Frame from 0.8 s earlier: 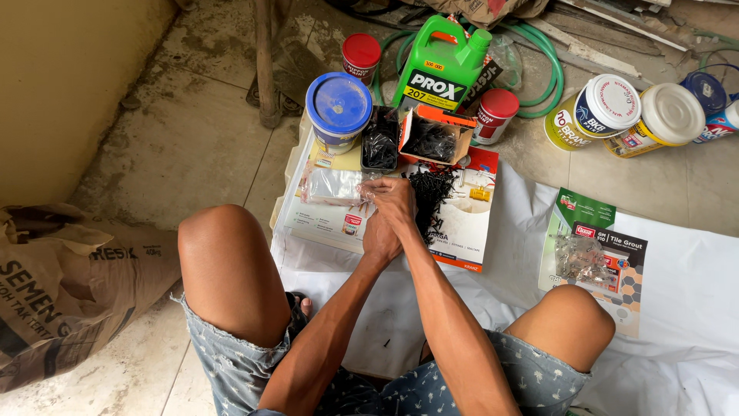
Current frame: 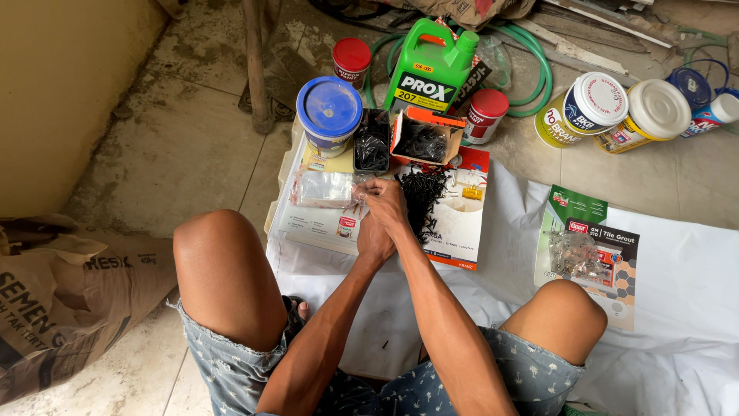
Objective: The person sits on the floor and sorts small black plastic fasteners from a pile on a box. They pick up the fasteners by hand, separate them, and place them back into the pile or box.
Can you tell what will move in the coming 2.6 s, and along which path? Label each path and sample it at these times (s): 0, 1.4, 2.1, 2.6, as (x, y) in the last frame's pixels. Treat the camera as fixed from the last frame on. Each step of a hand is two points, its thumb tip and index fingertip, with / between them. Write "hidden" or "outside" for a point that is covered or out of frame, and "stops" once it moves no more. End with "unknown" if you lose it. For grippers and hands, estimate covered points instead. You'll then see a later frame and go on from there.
small clear plastic bag: (357, 194) (424, 190) (424, 199) (428, 196)
left hand: (399, 226)/(391, 224) (416, 176)/(413, 177) (427, 190)/(423, 188) (432, 190)/(429, 187)
right hand: (355, 190)/(357, 189) (424, 206)/(429, 201) (417, 208)/(422, 205) (416, 204)/(420, 204)

